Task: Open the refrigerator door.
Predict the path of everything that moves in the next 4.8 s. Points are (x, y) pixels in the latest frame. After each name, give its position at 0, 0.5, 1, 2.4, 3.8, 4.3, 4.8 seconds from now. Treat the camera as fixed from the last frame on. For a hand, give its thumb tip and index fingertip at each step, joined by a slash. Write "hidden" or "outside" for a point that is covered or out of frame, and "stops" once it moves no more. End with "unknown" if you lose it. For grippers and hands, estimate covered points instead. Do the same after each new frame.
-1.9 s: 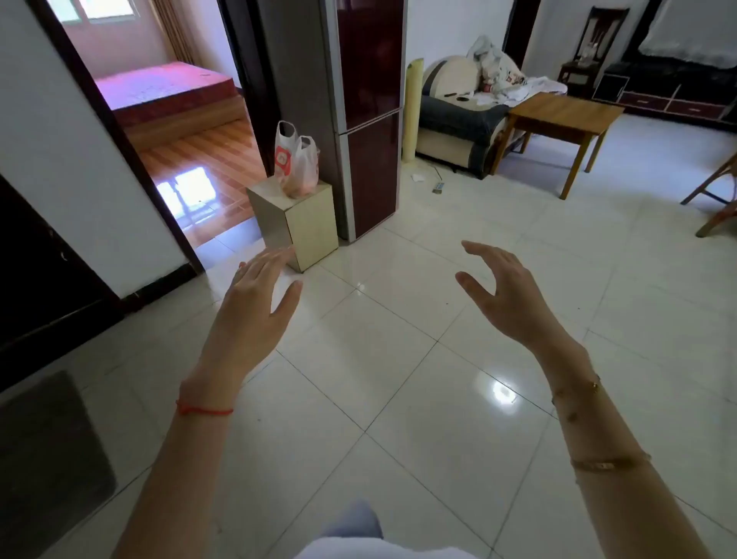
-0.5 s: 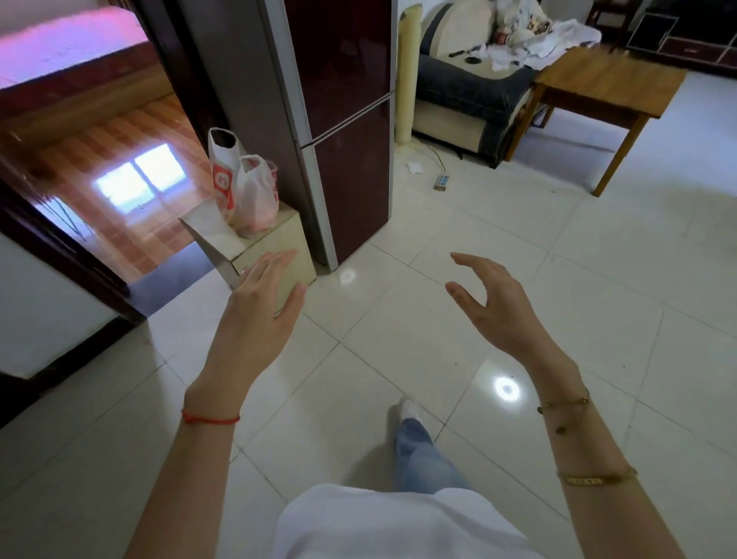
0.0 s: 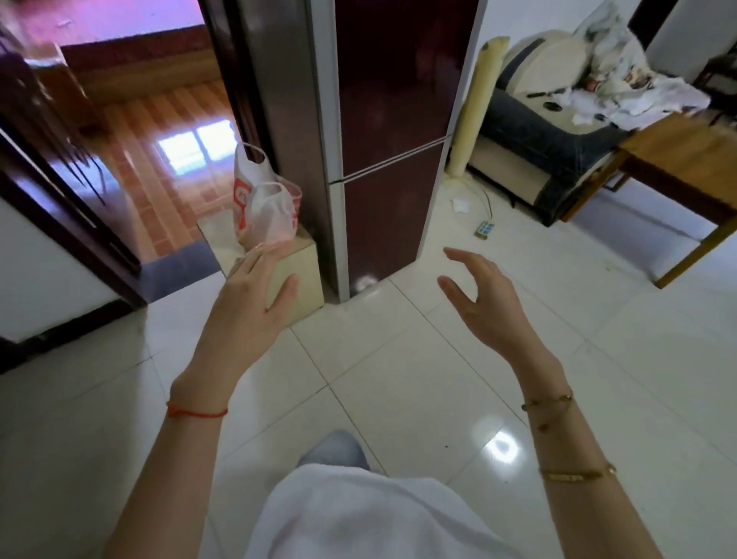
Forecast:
maroon upper refrigerator door: (397, 81) (397, 81) (397, 81) outside (472, 6) (537, 9) outside
left hand: (295, 279)/(292, 248) (298, 171)/(288, 156) (296, 131)/(287, 120) (331, 53)/(315, 52) (422, 51)/(415, 15) (482, 61)/(490, 25) (565, 61)/(578, 28)
right hand: (440, 278)/(445, 251) (396, 171)/(399, 155) (375, 127)/(377, 114) outside (456, 46)/outside (553, 56)/(580, 12) (646, 53)/(683, 9)

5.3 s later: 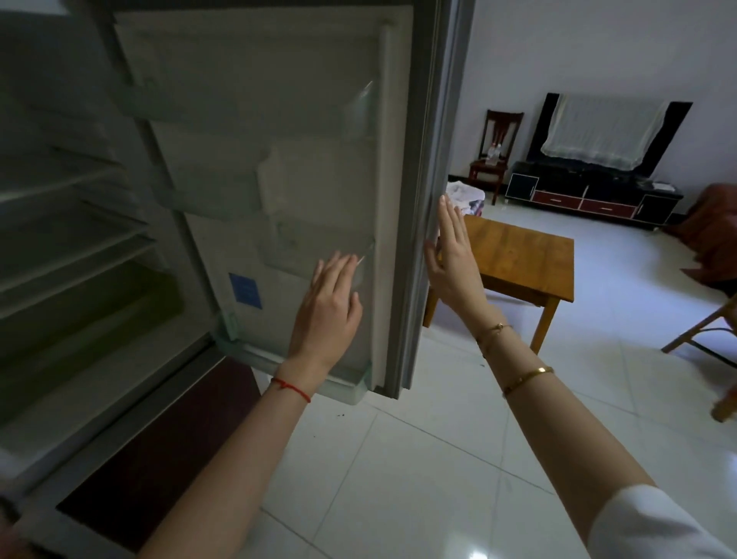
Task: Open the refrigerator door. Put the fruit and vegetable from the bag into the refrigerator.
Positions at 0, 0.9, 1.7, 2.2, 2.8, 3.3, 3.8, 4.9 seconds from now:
maroon upper refrigerator door: (294, 196) (326, 146) (340, 142) (385, 144) (423, 182) stops
left hand: (352, 292)/(350, 254) (399, 220)/(398, 197) (399, 199)/(394, 181) (405, 212)/(392, 192) (388, 308)/(364, 295) (383, 390)/(357, 382) (315, 479)/(280, 489) outside
right hand: (427, 239)/(444, 199) (424, 164)/(427, 148) (412, 153)/(411, 138) (423, 176)/(419, 157) (417, 254)/(400, 237) (399, 303)/(375, 291) (322, 357)/(293, 350) outside

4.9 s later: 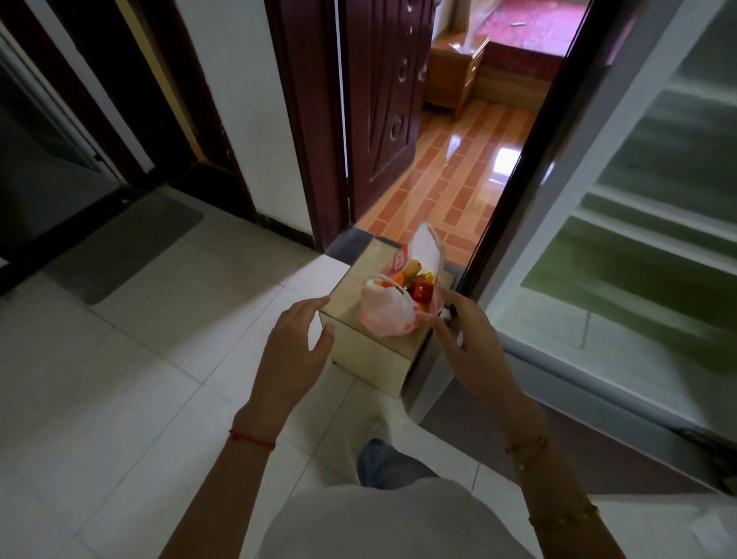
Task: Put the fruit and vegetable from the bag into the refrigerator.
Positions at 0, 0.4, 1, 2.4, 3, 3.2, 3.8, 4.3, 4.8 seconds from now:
white plastic bag with red print: (403, 294) (401, 290) (408, 306) (372, 319) (389, 352) (403, 366) (533, 366) (578, 338) (561, 343)
orange: hidden hidden hidden (381, 291) (394, 340) (413, 359) (575, 382) (640, 349) (627, 346)
yellow apple: hidden hidden hidden (351, 288) (366, 319) (389, 334) (534, 342) (577, 317) (570, 317)
orange: hidden (415, 303) (415, 303) (366, 333) (363, 386) (377, 411) (523, 432) (578, 387) (563, 386)
orange: hidden hidden hidden (332, 286) hidden hidden hidden hidden (616, 346)
orange: hidden hidden hidden (339, 307) hidden hidden hidden hidden (619, 385)
left hand: (331, 323)/(328, 298) (360, 252)/(359, 247) (379, 258)/(368, 279) (322, 245)/(324, 229) (330, 272)/(345, 252) (360, 289)/(376, 262) (560, 304)/(596, 262) (627, 264)/(639, 217) (615, 288)/(628, 241)
right hand: (431, 316)/(434, 292) (428, 220)/(440, 204) (424, 228)/(434, 223) (424, 238)/(423, 246) (461, 313)/(457, 323) (508, 346)/(500, 358) outside outside outside

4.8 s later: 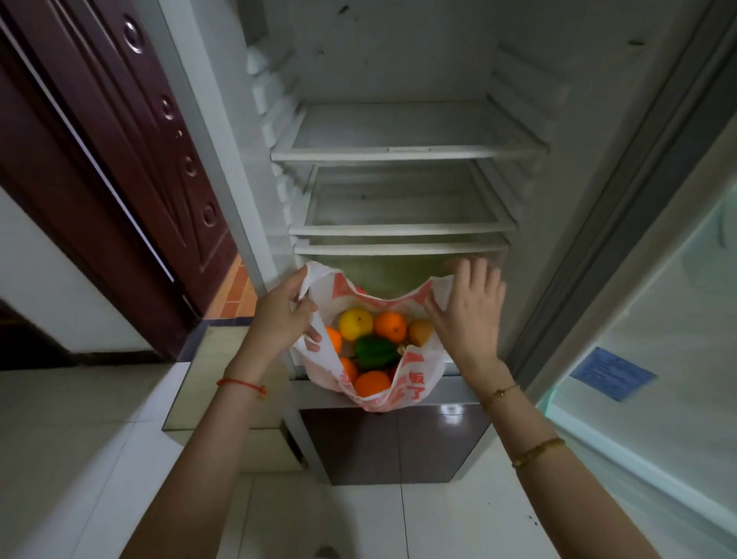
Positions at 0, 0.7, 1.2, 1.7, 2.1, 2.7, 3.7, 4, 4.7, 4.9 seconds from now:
white plastic bag with red print: (374, 343) (381, 336) (384, 333) (388, 325) (390, 324) (384, 330) (386, 328) (388, 324) (391, 325) (391, 333)
orange: (390, 327) (390, 327) (384, 325) (385, 323) (383, 310) (345, 104) (315, 111) stops
yellow apple: (355, 324) (355, 324) (355, 324) (355, 324) (355, 324) (355, 324) (355, 324) (351, 320) (361, 302) (373, 262)
left hand: (308, 299)/(305, 261) (313, 304)/(314, 266) (321, 299)/(317, 262) (328, 290)/(320, 255) (331, 288)/(323, 255) (326, 285)/(318, 251) (320, 285)/(311, 250) (319, 288)/(307, 255) (321, 284)/(311, 250) (323, 278)/(311, 245)
right hand: (436, 286)/(455, 276) (424, 376)/(428, 300) (394, 334)/(385, 304) (394, 332)/(393, 301) (378, 329)/(386, 290) (337, 108)/(361, 91) (358, 290)/(359, 297) (341, 321)/(355, 307) (353, 314)/(371, 286) (368, 274)/(386, 242)

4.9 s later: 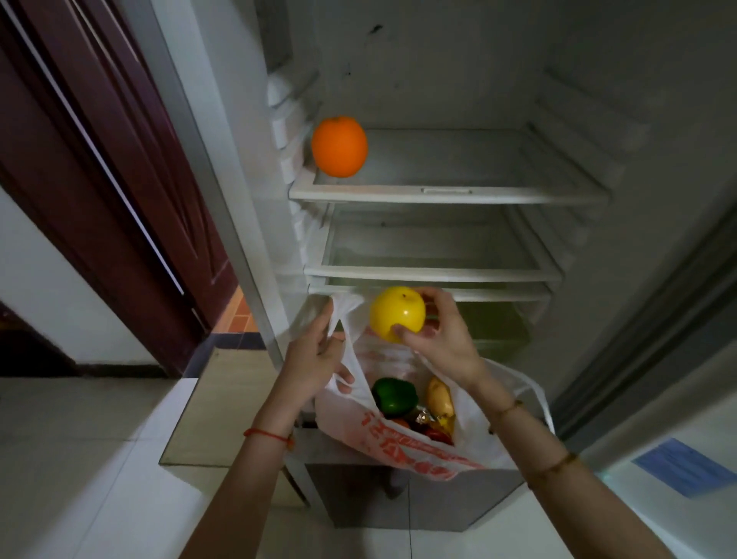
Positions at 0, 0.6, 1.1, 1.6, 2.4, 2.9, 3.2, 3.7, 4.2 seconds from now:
white plastic bag with red print: (417, 403) (422, 403) (421, 395) (422, 390) (424, 402) (426, 407) (430, 407) (426, 404) (430, 396)
yellow apple: (397, 313) (425, 132) (400, 136) (395, 140) stops
orange: (390, 436) (390, 436) (390, 436) (390, 436) (390, 436) (388, 444) (388, 425) (450, 265) (496, 117)
left hand: (340, 334)/(329, 293) (346, 330)/(336, 291) (347, 327)/(338, 286) (350, 325)/(341, 284) (337, 354)/(329, 312) (342, 373)/(335, 326) (343, 365)/(334, 318) (361, 342)/(350, 295) (364, 336)/(358, 293)
right hand: (393, 332)/(414, 294) (404, 145)/(445, 95) (380, 154)/(428, 86) (370, 159)/(421, 90) (385, 415)/(396, 403) (381, 443)/(396, 418) (385, 430)/(398, 398) (442, 295)/(467, 240) (474, 142)/(519, 87)

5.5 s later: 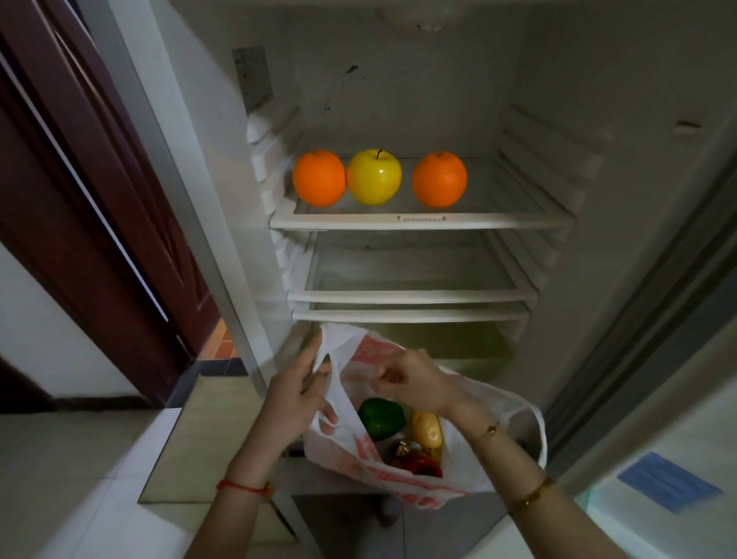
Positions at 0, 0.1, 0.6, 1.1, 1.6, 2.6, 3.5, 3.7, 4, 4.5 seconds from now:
white plastic bag with red print: (409, 426) (410, 424) (400, 433) (404, 429) (397, 432) (414, 425) (412, 429) (414, 436) (411, 443) (411, 447)
orange: (336, 412) (336, 412) (331, 407) (332, 402) (386, 342) (498, 173) (498, 183) stops
orange: (353, 451) (353, 451) (353, 451) (353, 451) (353, 451) (353, 451) (353, 451) (353, 451) (350, 458) (355, 468)
left hand: (329, 371)/(321, 324) (326, 374)/(315, 328) (302, 395)/(293, 352) (306, 385)/(296, 346) (337, 361)/(328, 319) (359, 345)/(349, 307) (325, 381)/(313, 336) (316, 397)/(305, 352) (308, 414)/(302, 369) (308, 414)/(302, 370)
right hand: (368, 386)/(371, 387) (373, 412)/(373, 411) (323, 415)/(327, 399) (321, 401)/(327, 380) (383, 361)/(398, 314) (476, 190)/(534, 116) (381, 420)/(382, 420) (365, 461)/(364, 444) (348, 468)/(343, 434) (353, 464)/(336, 434)

